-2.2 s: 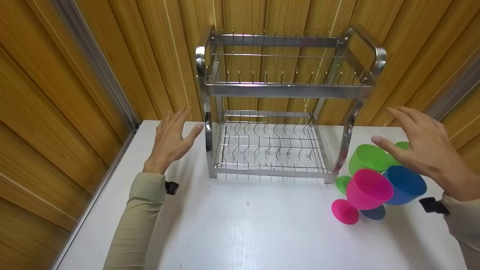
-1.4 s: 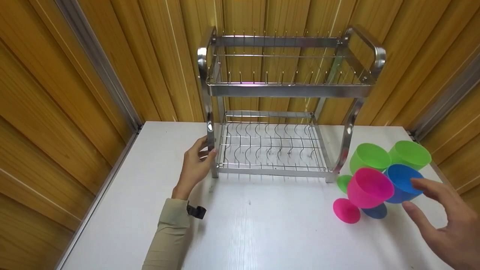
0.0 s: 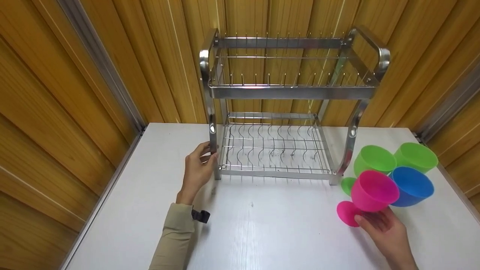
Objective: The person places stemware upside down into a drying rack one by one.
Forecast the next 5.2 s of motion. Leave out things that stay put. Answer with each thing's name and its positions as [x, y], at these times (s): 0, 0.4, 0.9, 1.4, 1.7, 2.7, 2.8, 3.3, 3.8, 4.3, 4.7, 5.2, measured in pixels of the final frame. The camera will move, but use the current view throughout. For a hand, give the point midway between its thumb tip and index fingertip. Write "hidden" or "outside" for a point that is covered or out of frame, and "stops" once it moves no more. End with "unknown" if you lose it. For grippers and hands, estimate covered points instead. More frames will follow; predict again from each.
pink plastic goblet: [370, 196] [369, 196] [368, 196] [365, 194] [359, 190] [320, 175] [317, 174] [301, 176] [297, 179] [296, 177] [288, 165] [293, 165]
left hand: [220, 151] [221, 150] [221, 151] [215, 151] [212, 147] [270, 173] [273, 175] [281, 181] [282, 182] [279, 180] [269, 170] [272, 171]
right hand: [367, 210] [360, 206] [359, 204] [357, 204] [356, 200] [342, 183] [339, 182] [323, 181] [317, 182] [315, 182] [308, 182] [317, 174]

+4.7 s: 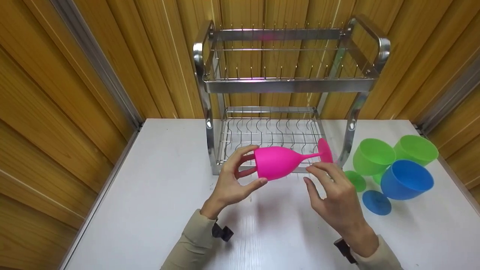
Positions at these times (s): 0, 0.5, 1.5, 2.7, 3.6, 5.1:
pink plastic goblet: [287, 161] [291, 161] [301, 171] [299, 145] [306, 126] [309, 126]
left hand: [267, 165] [271, 167] [281, 175] [212, 139] [217, 140] [217, 140]
right hand: [307, 177] [317, 169] [335, 162] [315, 132] [316, 113] [322, 114]

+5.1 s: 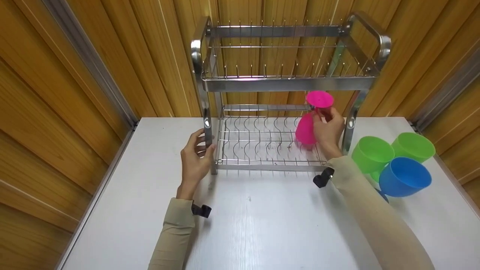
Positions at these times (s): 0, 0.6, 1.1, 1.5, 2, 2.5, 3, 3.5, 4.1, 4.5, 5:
right hand: [320, 112] [314, 127] [313, 157] [326, 175] [355, 193] [380, 203] [395, 194] [395, 189] [398, 190] [403, 191] [394, 188]

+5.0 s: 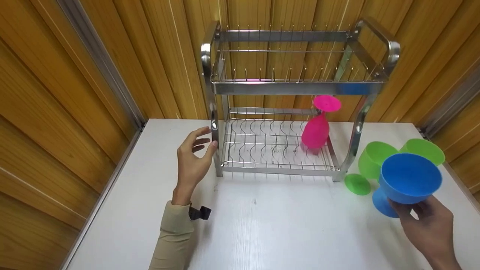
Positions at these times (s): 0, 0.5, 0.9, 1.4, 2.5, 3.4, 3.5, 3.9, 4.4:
blue plastic goblet: [406, 185] [370, 174] [342, 169] [319, 166] [295, 169] [282, 151] [281, 150] [291, 156] [296, 160]
left hand: [216, 138] [238, 146] [255, 157] [270, 165] [279, 173] [261, 156] [259, 155] [267, 160] [273, 164]
right hand: [401, 194] [384, 182] [365, 175] [341, 167] [316, 172] [306, 167] [305, 166] [317, 159] [325, 153]

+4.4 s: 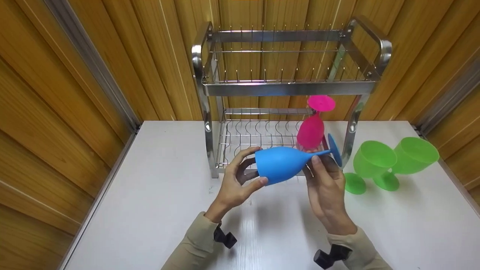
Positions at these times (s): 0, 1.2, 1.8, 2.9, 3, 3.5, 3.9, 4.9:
blue plastic goblet: [291, 161] [290, 148] [290, 136] [287, 127] stops
left hand: [268, 165] [226, 146] [213, 143] [216, 146] stops
right hand: [321, 153] [312, 135] [304, 123] [296, 113] [296, 113] [297, 111] [295, 113] [297, 116]

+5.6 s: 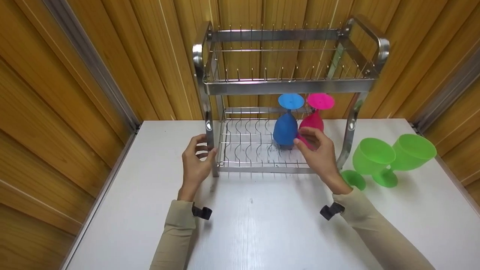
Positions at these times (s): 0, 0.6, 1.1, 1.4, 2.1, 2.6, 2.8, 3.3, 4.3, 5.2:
green plastic goblet: [370, 160] [370, 160] [370, 160] [370, 160] [370, 160] [369, 160] [370, 160] [377, 160] [362, 161] [318, 165]
left hand: [217, 144] [217, 144] [217, 145] [217, 145] [217, 144] [217, 145] [217, 145] [217, 145] [224, 143] [271, 166]
right hand: [302, 137] [330, 173] [353, 186] [369, 187] [368, 175] [360, 172] [361, 171] [367, 173] [373, 170] [341, 164]

